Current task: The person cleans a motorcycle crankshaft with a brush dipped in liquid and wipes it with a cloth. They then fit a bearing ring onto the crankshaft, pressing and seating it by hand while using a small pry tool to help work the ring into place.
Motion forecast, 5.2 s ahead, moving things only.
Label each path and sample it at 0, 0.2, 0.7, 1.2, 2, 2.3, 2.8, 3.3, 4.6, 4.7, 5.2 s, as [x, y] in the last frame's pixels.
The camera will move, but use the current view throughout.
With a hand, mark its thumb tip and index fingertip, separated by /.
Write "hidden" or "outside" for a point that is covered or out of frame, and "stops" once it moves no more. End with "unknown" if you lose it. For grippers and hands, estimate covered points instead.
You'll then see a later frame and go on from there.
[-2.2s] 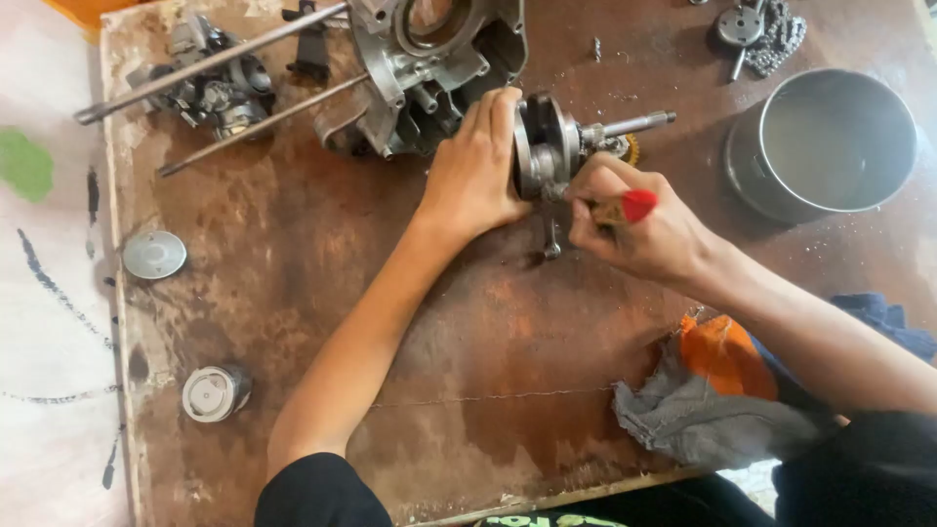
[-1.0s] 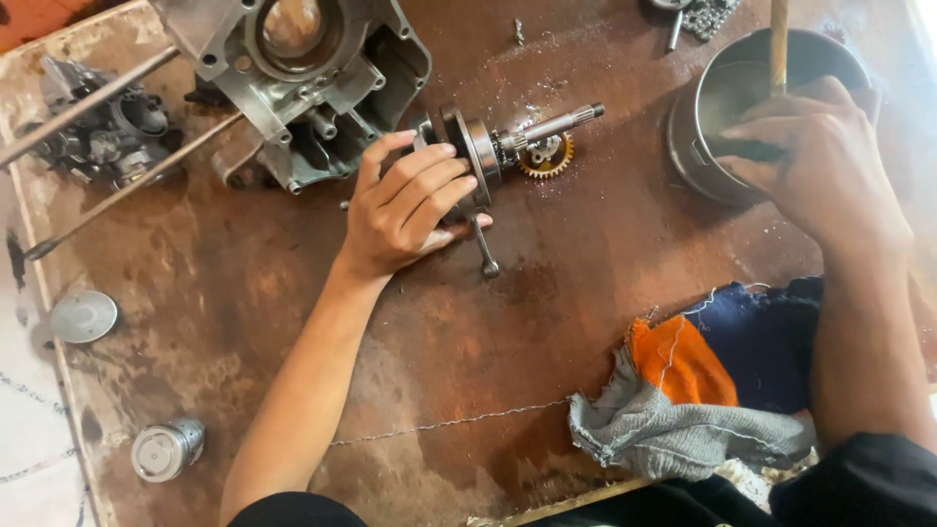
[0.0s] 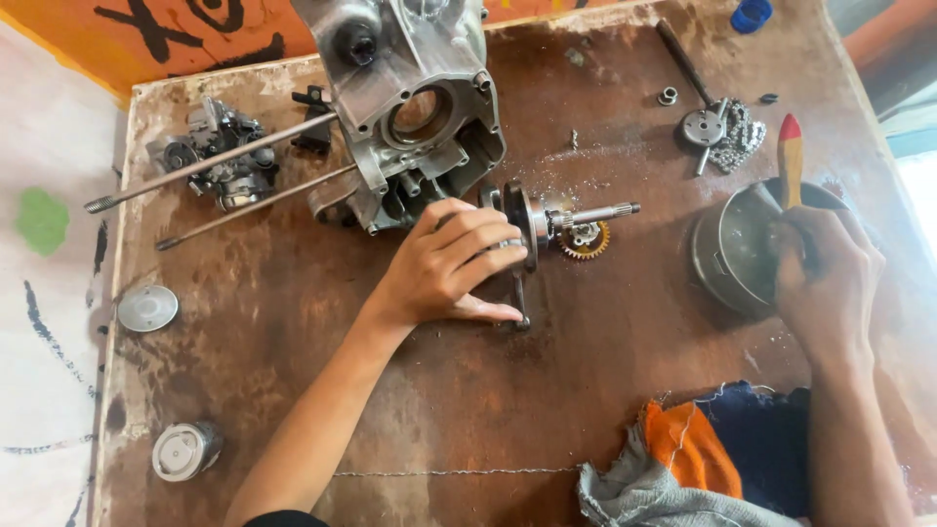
steel crankshaft with connecting rod: [514, 227] [518, 230] [498, 238] stops
grey, orange and navy cloth: [695, 461] [695, 461] [695, 461] [720, 459] [552, 308] [551, 305] [552, 308] [549, 304] [683, 401] [730, 418] [680, 461]
small dark stick-shaped tool: [773, 208] [800, 198] [788, 206] [774, 197] [758, 203] [757, 204] [755, 199] [776, 192] stops
left hand: [526, 307]/[515, 250] [508, 225]/[497, 204] [505, 251]/[497, 214] [677, 428]/[665, 422] [507, 238]/[510, 206] [538, 277]/[515, 222] [539, 281]/[510, 206] [529, 264]/[523, 248] [722, 420]/[743, 392] [810, 488]/[846, 460] [556, 359]/[538, 347]
right hand: [787, 232]/[785, 222] [812, 227]/[812, 223] [794, 240]/[812, 231] [789, 235]/[801, 226] [772, 237]/[784, 230] [769, 236]/[780, 231] [770, 238]/[777, 232] [785, 231]/[795, 217] [777, 231]/[786, 221] [778, 230]/[787, 224] [783, 226]/[790, 216]

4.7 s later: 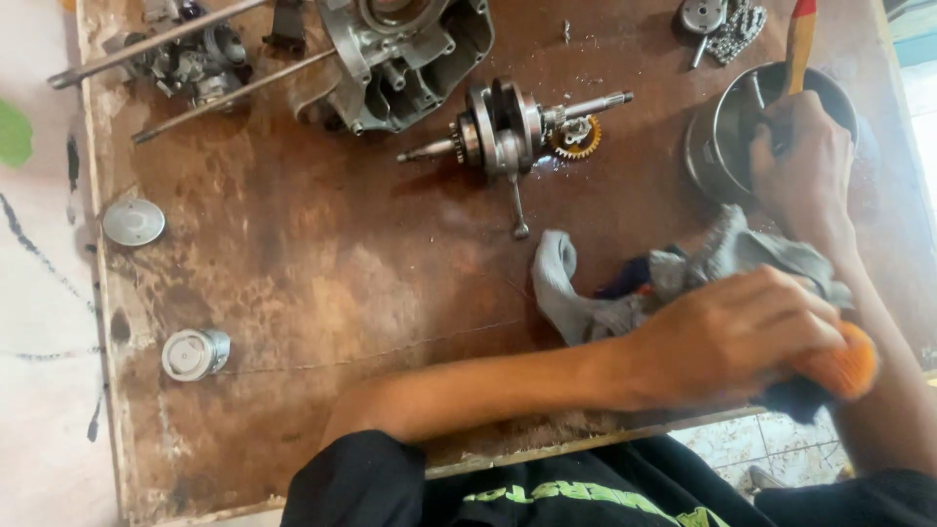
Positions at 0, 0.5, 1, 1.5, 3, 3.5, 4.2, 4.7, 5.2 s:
grey, orange and navy cloth: [725, 300] [648, 352] stops
small dark stick-shaped tool: [758, 98] [763, 94] [741, 124] hidden [652, 100] [617, 144] [560, 154] [523, 158] [524, 166]
left hand: [794, 357]/[832, 322] [567, 241]/[548, 230] [173, 444]/[84, 435] [240, 323]/[214, 320] [172, 297]/[137, 302] [112, 446]/[15, 474] [133, 462]/outside [510, 206]/[490, 89] [517, 210]/[487, 96]
right hand: [769, 133]/[777, 126] [773, 128]/[781, 118] [747, 155]/[755, 144] [756, 154]/[769, 147] [651, 149]/[666, 108] [628, 179]/[640, 144] [597, 177]/[582, 140] [508, 201]/[515, 142] [527, 204]/[520, 144]

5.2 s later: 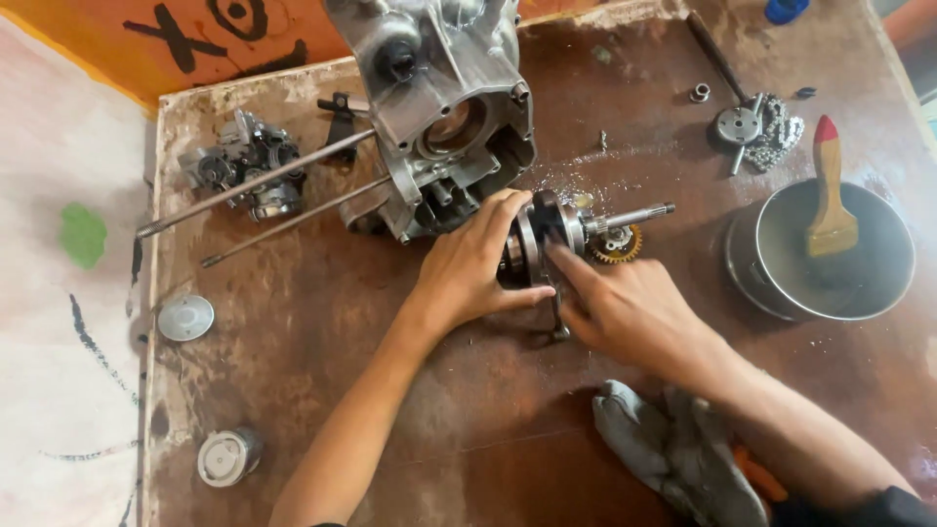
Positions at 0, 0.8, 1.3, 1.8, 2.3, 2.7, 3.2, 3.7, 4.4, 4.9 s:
small dark stick-shaped tool: [558, 256] [572, 279] [566, 292] [556, 299] [554, 280] [558, 299] [556, 306] [548, 305] [548, 278] [562, 280]
left hand: [550, 298]/[520, 190] [536, 306]/[521, 191] [537, 305]/[519, 188] [533, 309]/[519, 190] [540, 311]/[521, 193] [541, 311]/[521, 192] [547, 310]/[521, 193] [537, 312]/[519, 190] [540, 313]/[514, 193] [541, 301]/[519, 194]
right hand: [561, 295]/[553, 234] [581, 297]/[546, 237] [566, 295]/[544, 242] [554, 298]/[546, 241] [585, 291]/[563, 231] [597, 306]/[564, 239] [585, 308]/[565, 244] [591, 316]/[565, 255] [579, 289]/[554, 232] [547, 284]/[540, 230]

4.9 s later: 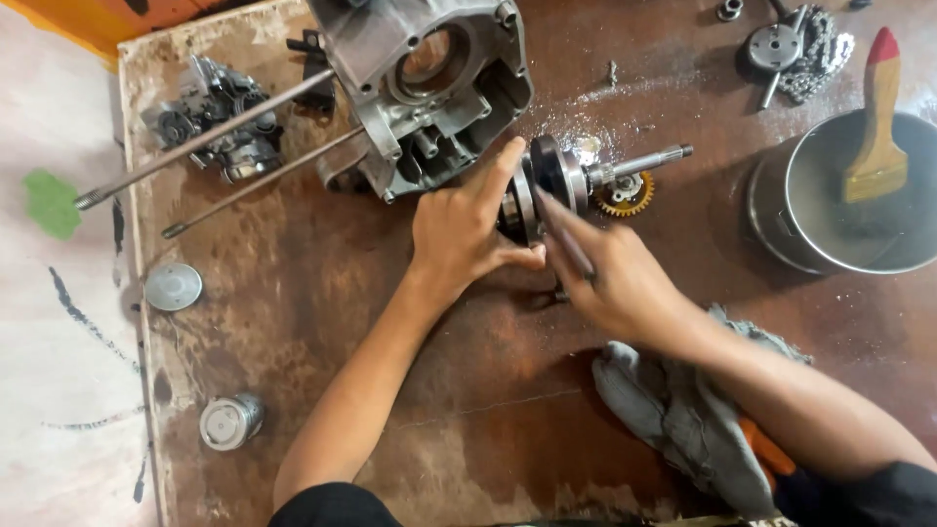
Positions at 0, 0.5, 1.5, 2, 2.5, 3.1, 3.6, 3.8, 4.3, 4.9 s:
small dark stick-shaped tool: [567, 242] [574, 253] [544, 262] [555, 242] [563, 257] [551, 240] [546, 226] [552, 219] [547, 239] [543, 252]
left hand: [545, 263]/[518, 141] [550, 274]/[514, 141] [535, 254]/[510, 128] [548, 254]/[509, 124] [541, 262]/[508, 131] [545, 257]/[504, 135] [549, 257]/[507, 136] [548, 268]/[505, 134] [551, 263]/[502, 139] [543, 256]/[503, 128]
right hand: [549, 247]/[542, 183] [560, 250]/[543, 191] [550, 281]/[548, 195] [553, 264]/[563, 175] [550, 257]/[553, 183] [567, 249]/[543, 193] [549, 268]/[543, 193] [560, 242]/[554, 183] [549, 254]/[541, 198] [579, 270]/[541, 216]

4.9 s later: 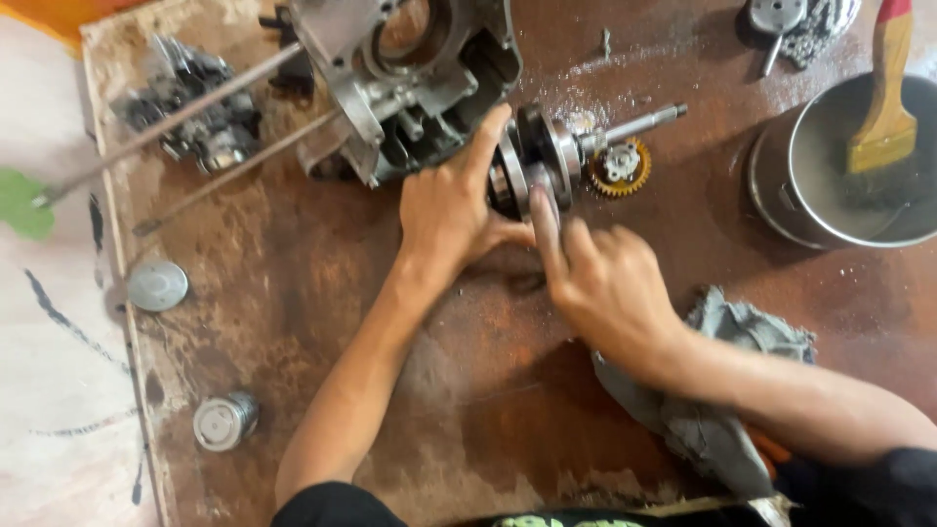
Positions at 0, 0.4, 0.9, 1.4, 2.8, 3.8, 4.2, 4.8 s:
steel crankshaft with connecting rod: [530, 160] [528, 160] [542, 158] [544, 179] [546, 230] [552, 255] [568, 269] [557, 264]
small dark stick-shaped tool: [545, 234] [539, 210] [615, 125] [608, 107] [575, 131] [561, 149] [562, 160] [557, 164]
left hand: [545, 237]/[500, 103] [545, 237]/[498, 105] [538, 243]/[519, 111] [588, 225]/[531, 132] [582, 275]/[500, 189] [581, 303]/[490, 213] [595, 321]/[521, 230] [587, 328]/[513, 221]
right hand: [583, 251]/[542, 197] [576, 229]/[541, 175] [621, 152]/[622, 99] [622, 132]/[614, 93] [591, 152]/[584, 116] [582, 172]/[573, 137] [583, 182]/[570, 152] [583, 185]/[567, 153]

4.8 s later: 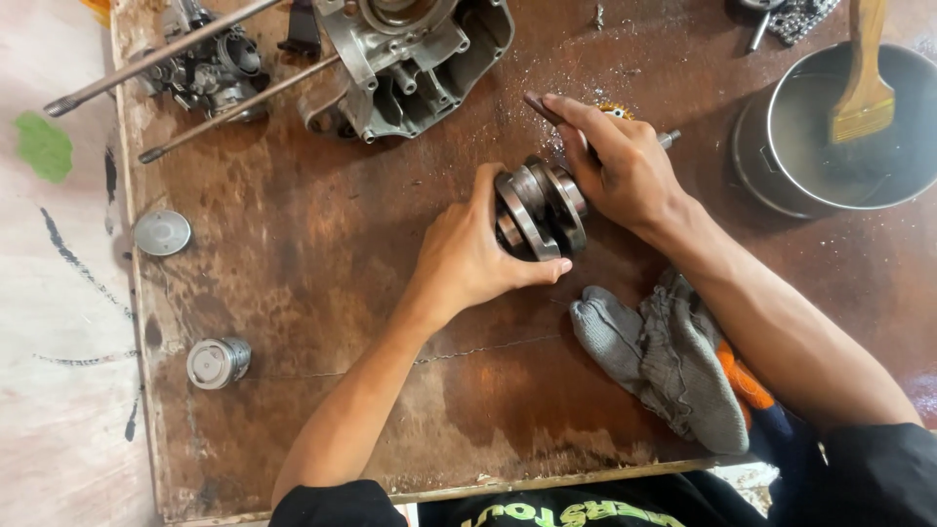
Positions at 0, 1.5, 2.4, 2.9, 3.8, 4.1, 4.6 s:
steel crankshaft with connecting rod: [539, 211] [537, 210] [530, 130] stops
small dark stick-shaped tool: [542, 110] [571, 159] [572, 53] [837, 141] [810, 129] [842, 90] [542, 176]
left hand: [564, 273]/[500, 172] [525, 287]/[456, 242] [538, 201]/[475, 91] [551, 198]/[488, 71] [560, 194]/[503, 76] [557, 192]/[501, 77] [552, 209]/[501, 79]
right hand: [566, 134]/[550, 98] [554, 283]/[581, 141] [579, 152]/[591, 43] [831, 134]/[833, 123] [796, 156]/[823, 129] [837, 124]/[841, 98] [546, 193]/[530, 147]

